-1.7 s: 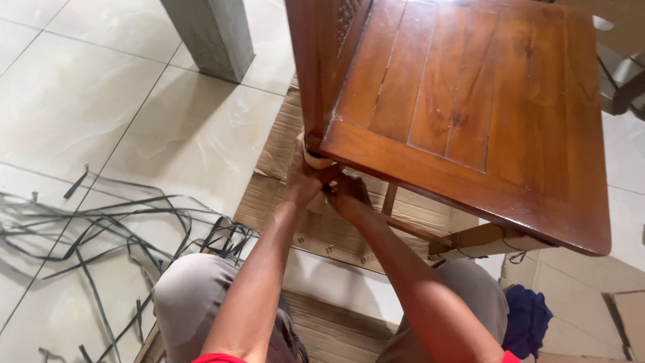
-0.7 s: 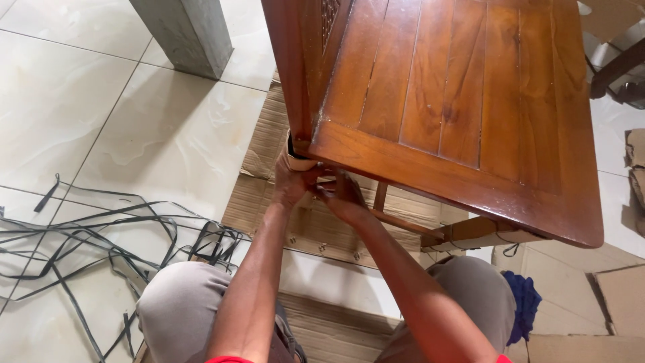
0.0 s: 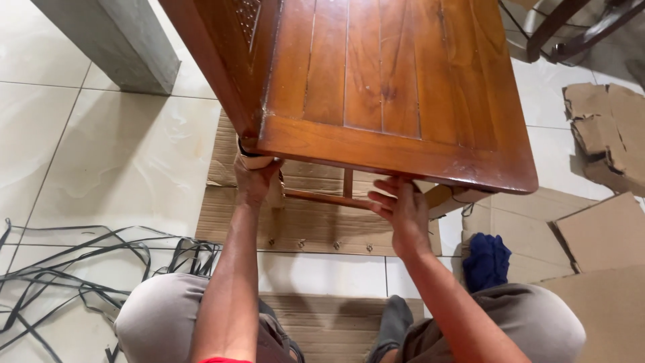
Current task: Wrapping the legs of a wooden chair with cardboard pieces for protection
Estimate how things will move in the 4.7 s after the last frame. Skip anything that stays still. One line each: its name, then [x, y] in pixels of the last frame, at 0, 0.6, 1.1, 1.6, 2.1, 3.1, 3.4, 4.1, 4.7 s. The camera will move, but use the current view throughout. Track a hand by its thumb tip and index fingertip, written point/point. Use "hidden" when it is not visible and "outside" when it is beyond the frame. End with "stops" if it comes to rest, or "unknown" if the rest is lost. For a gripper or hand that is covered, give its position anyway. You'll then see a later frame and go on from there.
varnished wooden chair: [368, 86] [372, 78] [399, 81] [405, 84] [397, 88] stops
folded cardboard sleeve: [262, 171] [276, 171] [311, 182] [316, 194] [316, 200] [315, 206] [313, 205] [313, 198] [312, 198]
large flattened cardboard sheet: [307, 182] [316, 173] [326, 168] [322, 173] stops
left hand: [288, 162]/[269, 143] [302, 164]/[280, 145] [336, 170]/[311, 159] [348, 191]/[321, 171] [342, 203]/[321, 172] [338, 207]/[314, 176] [340, 206]/[310, 173] [343, 203]/[320, 183] [343, 205]/[321, 184]
right hand: [400, 179]/[387, 178] [458, 166]/[453, 155] [489, 155]/[465, 148] [347, 206]/[353, 191] [313, 218]/[324, 213] [314, 226]/[325, 215] [315, 225]/[320, 210] [315, 215]/[325, 202] [313, 212]/[326, 203]

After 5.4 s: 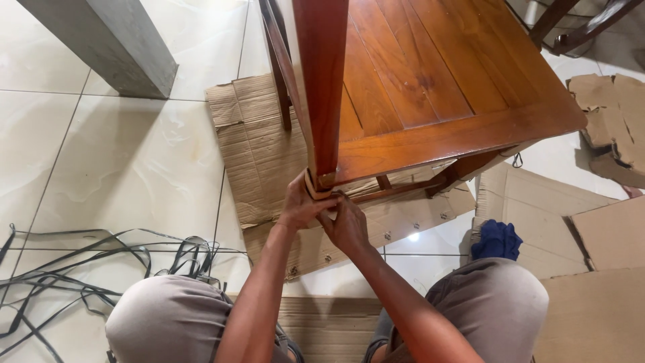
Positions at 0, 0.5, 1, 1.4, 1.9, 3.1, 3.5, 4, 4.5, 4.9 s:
folded cardboard sleeve: [321, 197] [322, 195] [311, 197] [300, 209] stops
short black tie string: hidden hidden hidden hidden hidden [211, 295] [200, 269] [201, 267] [231, 246] [256, 241]
left hand: [346, 201]/[329, 181] [349, 200]/[323, 171] [330, 215]/[302, 171] [289, 226]/[269, 204] [252, 255]/[241, 244] [201, 335]/[198, 328] [182, 294]/[181, 291] [193, 261]/[192, 261] [216, 232]/[213, 233] [220, 212]/[219, 217]
right hand: [319, 211]/[330, 202] [323, 213]/[334, 208] [319, 237]/[326, 232] [299, 252]/[304, 243] [250, 275]/[257, 272] [241, 304]/[245, 297] [231, 291]/[230, 285] [206, 268]/[203, 267] [244, 251]/[247, 257] [287, 253]/[294, 262]

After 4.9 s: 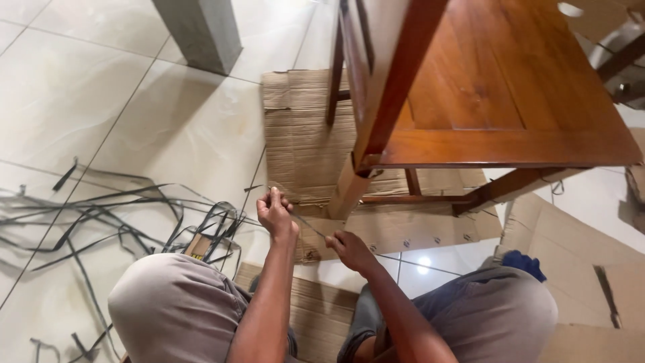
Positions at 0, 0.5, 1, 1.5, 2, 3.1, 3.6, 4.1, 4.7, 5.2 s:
folded cardboard sleeve: [347, 190] [347, 190] [347, 190] [347, 190] [357, 184] [354, 184] [357, 179] stops
short black tie string: [302, 220] [328, 219] [340, 212] [327, 197] [369, 177] [348, 180] [353, 182] [359, 186] [360, 191] [355, 191]
left hand: [275, 187]/[273, 191] [314, 192]/[313, 196] [334, 198]/[334, 202] [314, 180]/[317, 181] [344, 158]/[361, 160] [346, 153]/[353, 155] [350, 178]/[349, 179] [365, 184]/[358, 186] [364, 188]/[357, 190] [360, 196]/[355, 195]
right hand: [328, 236]/[332, 247] [358, 231]/[361, 234] [348, 227]/[343, 232] [395, 218]/[395, 224] [378, 189]/[375, 185] [347, 184]/[356, 188] [355, 185]/[370, 174] [373, 191]/[369, 189] [360, 205]/[353, 203] [350, 215]/[345, 214]

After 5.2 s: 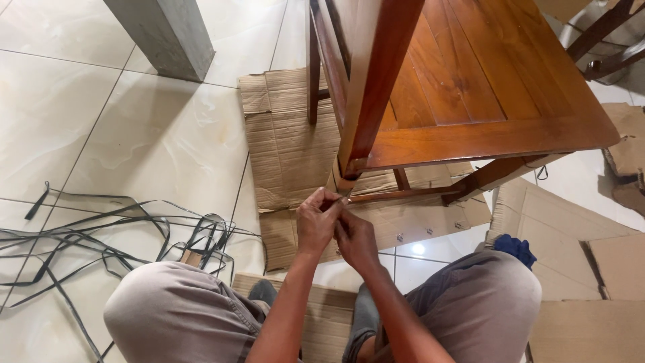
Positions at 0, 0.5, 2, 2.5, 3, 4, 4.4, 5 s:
left hand: [346, 202]/[341, 201] [341, 204]/[341, 202] [328, 186]/[338, 191] [341, 193]/[341, 191] [342, 202]/[339, 193] [331, 187]/[331, 189] [333, 190]/[333, 192] [328, 191]/[328, 194]
right hand: [337, 222]/[332, 221] [340, 189]/[346, 198] [342, 197]/[341, 197] [350, 198]/[351, 196] [347, 199]/[343, 194] [359, 192]/[362, 192] [361, 190]/[360, 196] [363, 193]/[358, 200]

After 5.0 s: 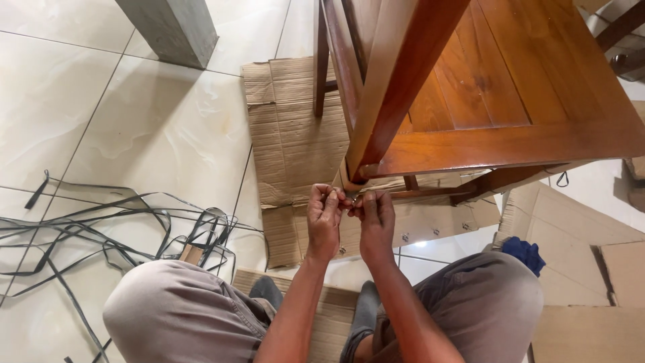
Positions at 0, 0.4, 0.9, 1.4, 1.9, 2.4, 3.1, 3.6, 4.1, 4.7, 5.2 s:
left hand: [334, 189]/[334, 193] [329, 183]/[328, 185] [332, 184]/[331, 185] [333, 184]/[331, 185] [343, 189]/[334, 187] [345, 189]/[336, 188] [346, 191]/[345, 191] [346, 192]/[345, 188] [349, 192]/[348, 190] stops
right hand: [370, 192]/[365, 200] [375, 185]/[374, 190] [354, 194]/[358, 193] [351, 197]/[357, 197] [352, 198]/[352, 193] [355, 199]/[353, 191] [355, 200]/[350, 199] [356, 200]/[349, 205] [361, 200]/[353, 201] [356, 202]/[350, 206] [359, 198]/[354, 197]

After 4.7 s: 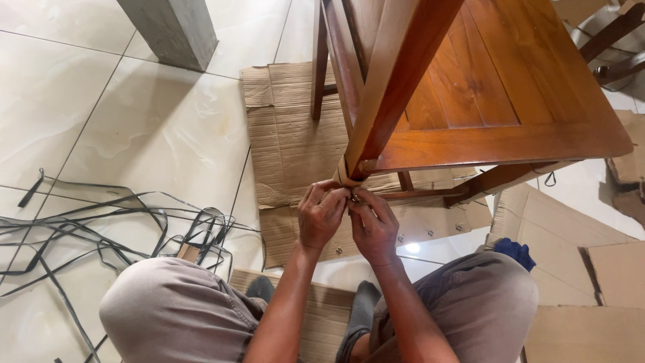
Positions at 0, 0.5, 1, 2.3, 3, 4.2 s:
right hand: [353, 202]/[348, 206] [356, 198]/[352, 196] [353, 196]/[354, 194] [353, 196]/[349, 191] stops

